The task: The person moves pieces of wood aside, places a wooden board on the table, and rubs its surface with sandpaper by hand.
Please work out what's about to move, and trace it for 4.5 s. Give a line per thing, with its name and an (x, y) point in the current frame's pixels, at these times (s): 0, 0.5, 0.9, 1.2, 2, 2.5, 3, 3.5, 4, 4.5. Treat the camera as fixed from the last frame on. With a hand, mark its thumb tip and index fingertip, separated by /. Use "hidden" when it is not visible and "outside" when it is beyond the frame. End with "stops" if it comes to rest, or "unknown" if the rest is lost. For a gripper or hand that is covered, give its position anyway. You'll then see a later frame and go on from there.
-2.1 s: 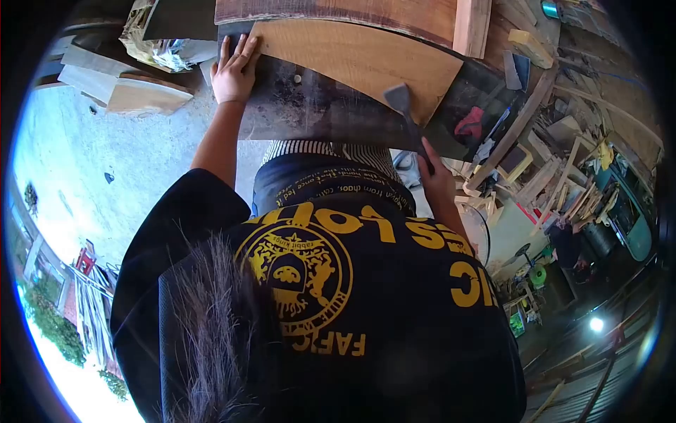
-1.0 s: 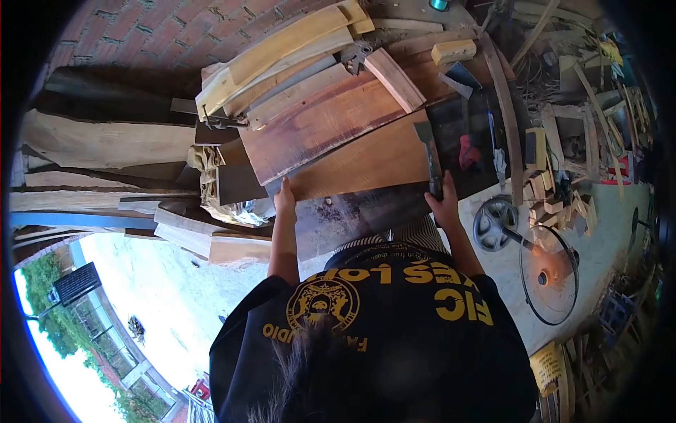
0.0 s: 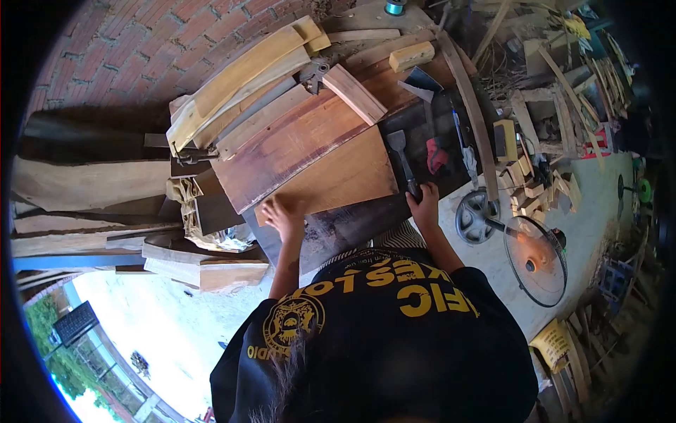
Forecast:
tapered orange-brown board: (333, 180) (331, 181) (331, 190) (311, 194) (434, 67) (429, 59) (483, 109) (458, 106) (436, 76) (426, 78)
metal scraper with dark handle: (406, 167) (398, 146) stops
short yellowish wood block with dark side: (411, 56) (411, 56) (411, 56) (411, 56) (411, 56) (411, 56) (416, 51) (370, 73) (317, 136) (334, 107)
left hand: (302, 204)/(270, 198) (291, 201)/(253, 207) (251, 214)/(257, 221) (191, 210)/(193, 203) (309, 174)/(281, 162) (306, 185)/(284, 165) (410, 75)/(395, 50) (371, 81)/(362, 79) (318, 140)/(320, 144) (343, 111)/(343, 132)
right hand: (409, 195)/(420, 186) (374, 170)/(386, 152) (374, 159)/(395, 153) (388, 163)/(380, 166) (494, 77)/(475, 76) (481, 73)/(464, 72) (536, 154)/(522, 148) (516, 140)/(501, 136) (487, 106)/(475, 106) (458, 102)/(471, 114)

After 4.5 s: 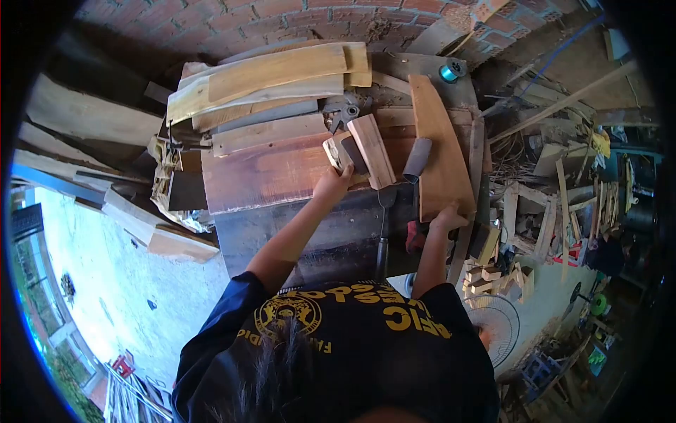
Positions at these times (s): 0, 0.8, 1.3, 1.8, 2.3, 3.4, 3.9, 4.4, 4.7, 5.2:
long pinkish wood block: (372, 152) (367, 142) (366, 140) (367, 142) (367, 142) (372, 152) stops
bunch of yellowish planks: (266, 76) (265, 76) (267, 87) (277, 45) (144, 71) (123, 235) (135, 185) (326, 20) (357, 37) (289, 74)
pale rectangular wooden board: (277, 96) (277, 96) (277, 96) (277, 96) (277, 96) (257, 81) (249, 84) (440, 143) (492, 198) (416, 271)
left hand: (352, 164)/(341, 180) (294, 81)/(275, 49) (292, 97)/(281, 60) (292, 61)/(276, 14) unknown
right hand: (461, 197)/(467, 209) (364, 161)/(382, 143) (364, 161)/(380, 143) (365, 161)/(380, 143) (365, 162)/(381, 146) (308, 87)/(342, 62) (319, 77)/(319, 76) (502, 248)/(528, 235) (516, 308)/(535, 300) (514, 354)/(518, 341)

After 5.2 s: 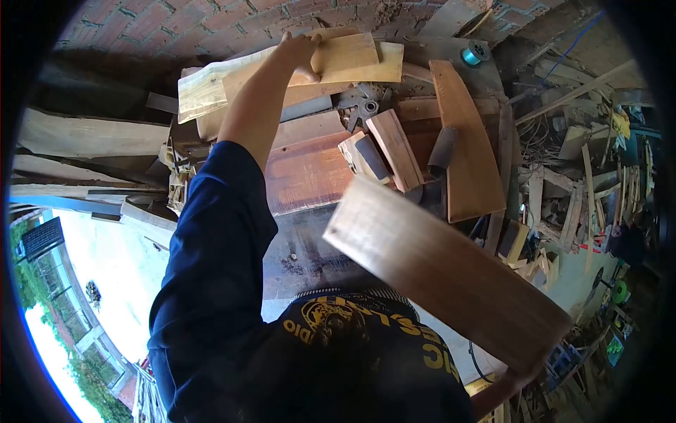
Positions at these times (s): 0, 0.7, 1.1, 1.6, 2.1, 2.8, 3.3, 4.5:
long pinkish wood block: (395, 150) (395, 150) (395, 150) (387, 145) (403, 157) (410, 145) stops
bunch of yellowish planks: (296, 70) (269, 106) stops
pale rectangular wooden board: (444, 273) (301, 248) (300, 239) (297, 244) (293, 250) (293, 251) (293, 253) (270, 250)
folded dark sandpaper: (443, 148) (443, 148) (443, 148) (443, 148) (445, 145) (449, 141) (464, 139) (385, 217)
left hand: (312, 80)/(318, 39) (254, 253)/(227, 254) (260, 255)/(227, 262) (286, 267)/(236, 252) (280, 266)/(234, 264) unknown
right hand: (537, 360)/(541, 345) (403, 233)/(407, 236) (404, 198)/(410, 189) (366, 161)/(396, 130) (391, 150)/(418, 125) (424, 133)/(454, 120) (461, 140)/(472, 136) (357, 221)/(377, 201)

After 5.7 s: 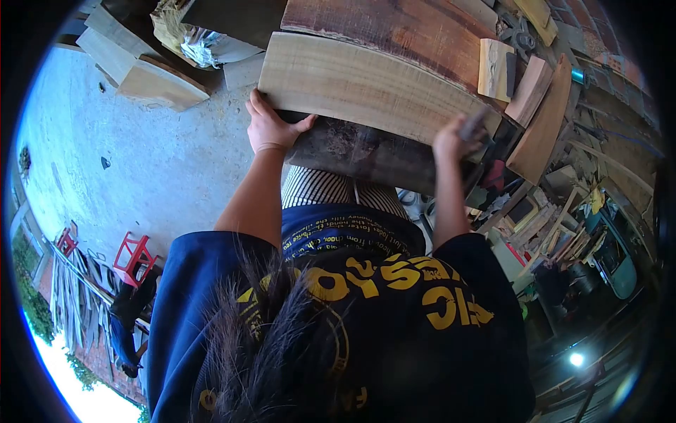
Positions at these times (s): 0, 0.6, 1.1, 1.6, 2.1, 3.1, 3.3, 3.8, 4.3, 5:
pale rectangular wooden board: (375, 87) (367, 85) (373, 85) (388, 93) (385, 94) (376, 89) (373, 88) (379, 88) (379, 87) (374, 89)
folded dark sandpaper: (474, 124) (478, 126) (468, 118) (351, 75) (382, 79) (437, 95) (471, 121) (379, 81) (331, 82) (363, 99)
right hand: (446, 111)/(471, 108) (456, 110)/(480, 109) (441, 111)/(464, 103) (333, 90)/(339, 60) (352, 81)/(374, 54) (412, 94)/(418, 69) (450, 113)/(459, 102) (331, 82)/(342, 51) (292, 92)/(302, 57) (325, 103)/(329, 72)

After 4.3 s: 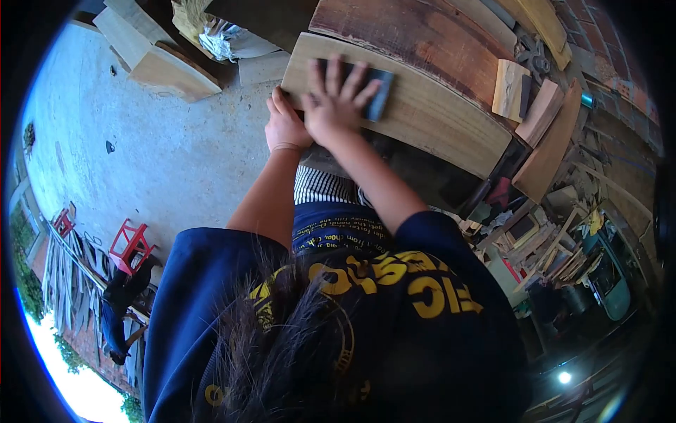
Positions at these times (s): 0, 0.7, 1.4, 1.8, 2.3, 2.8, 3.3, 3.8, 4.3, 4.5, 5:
pale rectangular wooden board: (399, 97) (395, 99) (397, 100) (390, 95) (388, 94) (381, 102) (381, 102) (382, 102) (379, 101) (381, 101) (387, 103)
folded dark sandpaper: (354, 88) (378, 112) (422, 132) (407, 144) (313, 114) (380, 168) (230, 241) (233, 235) (417, 118) (387, 127) (356, 184)
right hand: (314, 94)/(328, 61) (346, 108)/(353, 78) (391, 132)/(394, 103) (392, 155)/(383, 129) (322, 130)/(304, 105) (380, 157)/(369, 127) (274, 230)/(229, 234) (275, 235)/(238, 231) (382, 127)/(408, 65) (368, 130)/(407, 67) (316, 208)/(281, 161)

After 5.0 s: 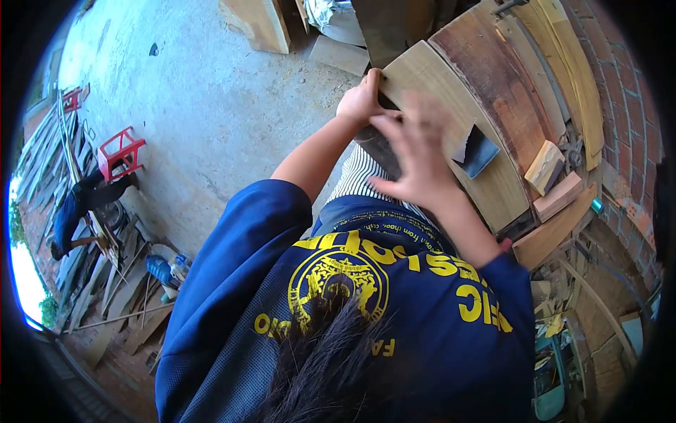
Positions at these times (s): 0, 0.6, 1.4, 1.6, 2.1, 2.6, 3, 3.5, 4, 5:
folded dark sandpaper: (475, 151) (475, 151) (475, 151) (475, 151) (475, 151) (475, 151) (475, 151) (475, 151) (475, 151) (460, 79)
right hand: (378, 178)/(384, 117) (325, 187)/(284, 158) (322, 189)/(290, 162) (329, 187)/(297, 156) (409, 171)/(423, 118) (426, 185)/(424, 149) (349, 169)/(290, 191) (344, 150)/(294, 171) (331, 157)/(312, 170) (423, 88)/(444, 65)

